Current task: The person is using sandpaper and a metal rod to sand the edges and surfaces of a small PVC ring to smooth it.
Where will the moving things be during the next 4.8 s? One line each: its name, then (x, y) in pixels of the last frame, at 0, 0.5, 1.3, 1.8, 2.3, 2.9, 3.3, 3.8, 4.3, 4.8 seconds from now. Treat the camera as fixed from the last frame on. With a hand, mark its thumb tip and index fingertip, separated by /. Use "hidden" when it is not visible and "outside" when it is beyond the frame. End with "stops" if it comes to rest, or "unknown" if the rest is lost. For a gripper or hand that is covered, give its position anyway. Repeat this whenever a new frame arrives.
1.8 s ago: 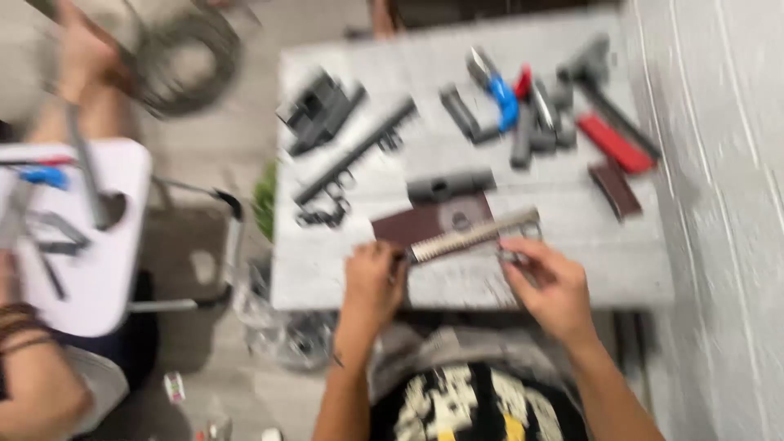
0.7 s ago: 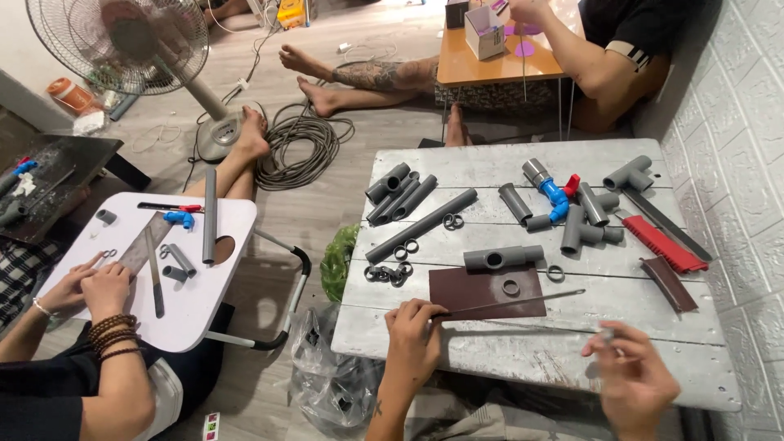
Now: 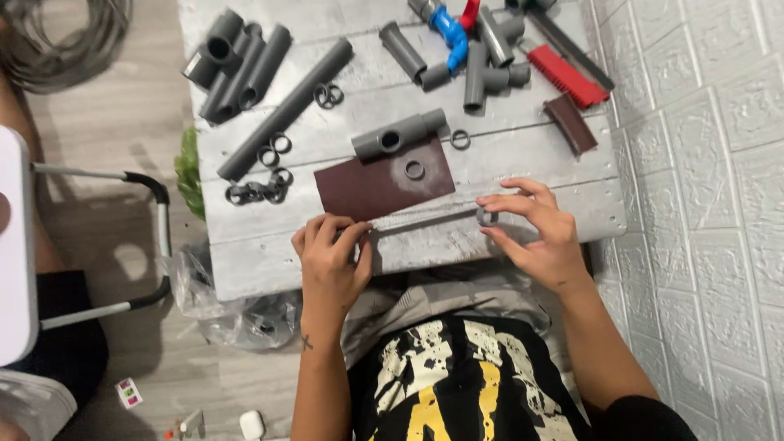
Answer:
metal saw blade with black handle: (414, 217) (431, 215) (427, 216) (424, 217) (425, 219) (429, 221) (433, 213) (402, 220) (405, 222) (430, 213)
small gray PVC ring: (486, 216) (457, 219) (440, 217) (436, 216) (435, 218) (443, 220) (487, 196) (412, 220) (415, 221) (451, 214)
left hand: (361, 233)/(370, 231) (372, 228)/(379, 224) (377, 227)/(380, 223) (377, 226)/(381, 223) (379, 225)/(383, 227) (386, 226)/(387, 226) (385, 223)/(385, 223) stops
right hand: (477, 227)/(483, 211) (451, 224)/(449, 219) (434, 221)/(430, 215) (433, 220)/(425, 212) (430, 220)/(425, 212) (438, 222)/(430, 213) (483, 199)/(479, 183) (406, 225)/(402, 212) (412, 226)/(407, 213) (447, 221)/(440, 204)

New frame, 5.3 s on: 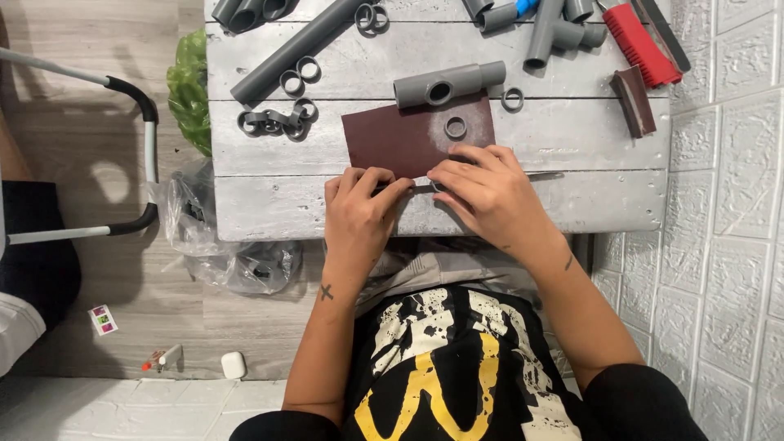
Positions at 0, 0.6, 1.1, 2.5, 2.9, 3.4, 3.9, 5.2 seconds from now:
metal saw blade with black handle: (426, 186) (442, 185) (458, 182) hidden outside outside outside outside
small gray PVC ring: (439, 185) (457, 183) (469, 184) (313, 149) (355, 113) outside outside outside
left hand: (408, 185)/(408, 188) (413, 191)/(416, 187) (457, 203)/(460, 163) (326, 164)/(307, 104) (347, 140)/(378, 79) outside outside outside
right hand: (432, 191)/(430, 175) (455, 189)/(449, 172) (469, 197)/(464, 174) (478, 118)/(454, 71) outside outside (461, 40)/(446, 39) (457, 48)/(436, 59)

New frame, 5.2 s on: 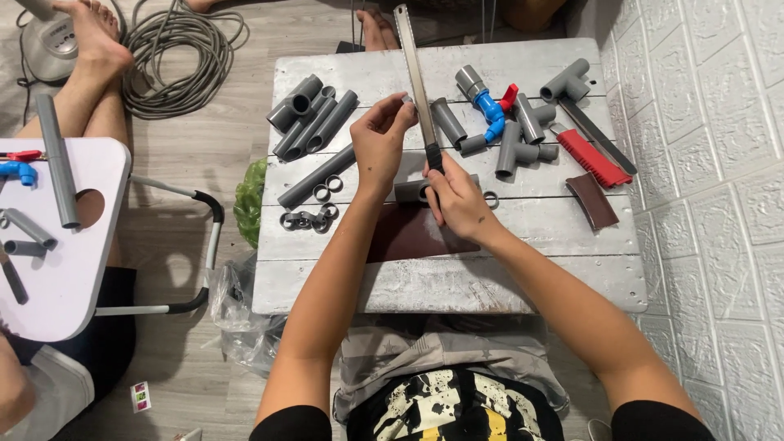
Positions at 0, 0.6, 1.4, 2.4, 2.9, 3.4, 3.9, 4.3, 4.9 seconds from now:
metal saw blade with black handle: (420, 100) (408, 112) (387, 131) (381, 140) (392, 123) (392, 127) (383, 129) (374, 144) (402, 108)
small gray PVC ring: (407, 102) (390, 96) (356, 88) (341, 88) (366, 94) (364, 91) (346, 84) (314, 81) (350, 83)
left hand: (413, 104)/(406, 94) (394, 96)/(387, 85) (355, 89)/(354, 81) (339, 86)/(338, 79) (368, 92)/(362, 82) (364, 89)/(359, 80) (346, 85)/(343, 76) (309, 83)/(308, 76) (346, 87)/(351, 79)
right hand: (436, 169)/(421, 176) (425, 181)/(410, 189) (408, 197)/(406, 211) (404, 204)/(403, 218) (414, 191)/(401, 203) (417, 190)/(400, 202) (405, 195)/(406, 209) (408, 202)/(409, 215) (420, 187)/(413, 196)

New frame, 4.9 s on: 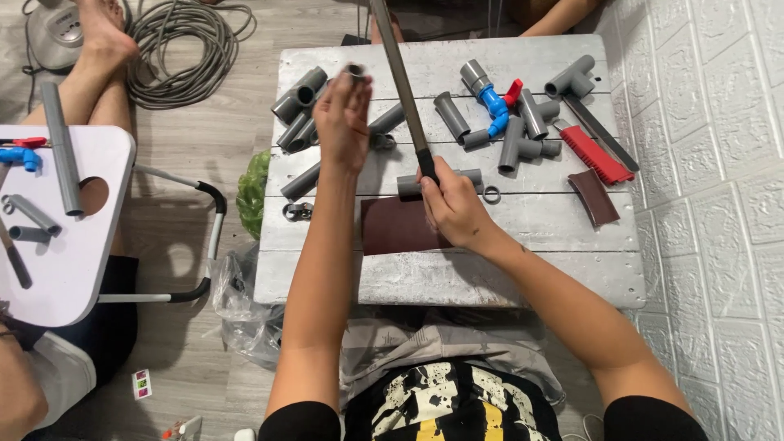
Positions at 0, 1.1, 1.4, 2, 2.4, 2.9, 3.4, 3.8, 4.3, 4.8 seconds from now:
metal saw blade with black handle: (407, 98) (425, 103) (425, 104) (426, 106) (422, 110) (405, 117) (405, 119) (409, 113) (406, 120) (406, 113)
small gray PVC ring: (355, 72) (411, 92) (409, 91) (411, 95) (405, 97) (379, 92) stops
left hand: (351, 76)/(357, 69) (410, 97)/(411, 84) (407, 96)/(408, 84) (411, 97)/(409, 87) (408, 101)/(401, 93) (379, 93)/(372, 92) (384, 93)/(374, 89) (392, 96)/(382, 94) (382, 93)/(374, 91) (382, 94)/(375, 92)

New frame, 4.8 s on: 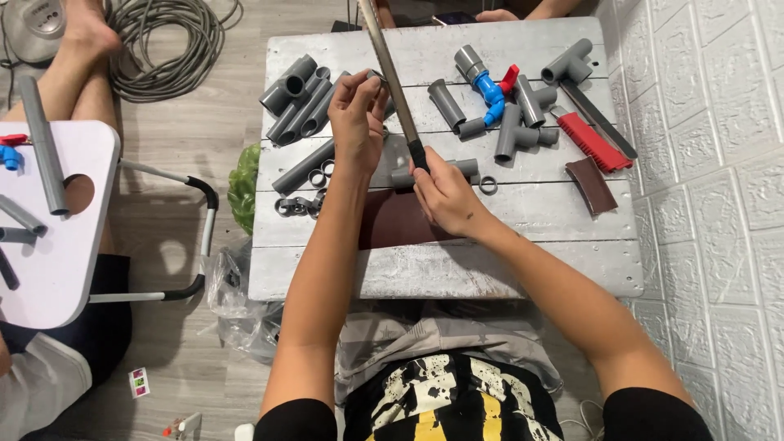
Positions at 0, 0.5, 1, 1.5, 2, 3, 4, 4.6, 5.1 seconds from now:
metal saw blade with black handle: (399, 100) (364, 127) (381, 105) (403, 98) (387, 108) (427, 87) (422, 93) (421, 90) (463, 115)
small gray PVC ring: (375, 80) (306, 65) (346, 76) (380, 81) (353, 75) (412, 91) (409, 85) (406, 86) (393, 142)
left hand: (374, 81)/(367, 79) (309, 71)/(299, 69) (353, 77)/(344, 74) (385, 84)/(378, 82) (362, 77)/(354, 77) (418, 96)/(411, 92) (410, 89)/(405, 85) (407, 89)/(403, 84) (387, 144)/(388, 133)
right hand: (413, 169)/(411, 180) (404, 194)/(404, 204) (411, 176)/(411, 188) (418, 165)/(417, 177) (410, 175)/(410, 187) (432, 146)/(429, 153) (426, 151)/(424, 158) (424, 151)/(419, 157) (480, 192)/(467, 190)

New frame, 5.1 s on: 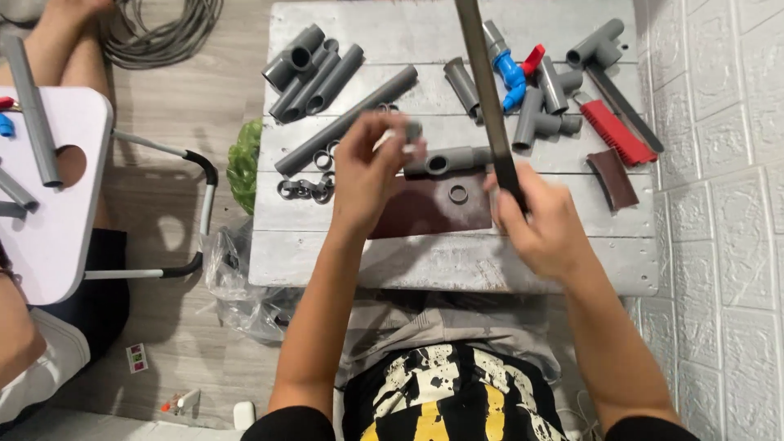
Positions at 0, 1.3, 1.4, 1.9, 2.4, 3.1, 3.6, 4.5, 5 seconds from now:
metal saw blade with black handle: (489, 104) (477, 305) (478, 305) (477, 310) (475, 309) (474, 303) (460, 304) (395, 88) (438, 61)
small gray PVC ring: (410, 131) (386, 249) (387, 249) (388, 250) (387, 250) (387, 251) (372, 246) (297, 23) (323, 35)
left hand: (404, 133)/(405, 121) (394, 257)/(386, 235) (395, 256)/(388, 237) (394, 254)/(390, 240) (395, 255)/(390, 242) (396, 256)/(391, 241) (378, 252)/(379, 237) (292, 34)/(298, 15) (317, 35)/(323, 20)
right hand: (502, 189)/(487, 186) (540, 347)/(538, 347) (539, 348)/(538, 348) (539, 353)/(537, 355) (533, 353)/(534, 354) (530, 355)/(538, 371) (519, 352)/(512, 347) (452, 114)/(447, 148) (488, 104)/(482, 131)

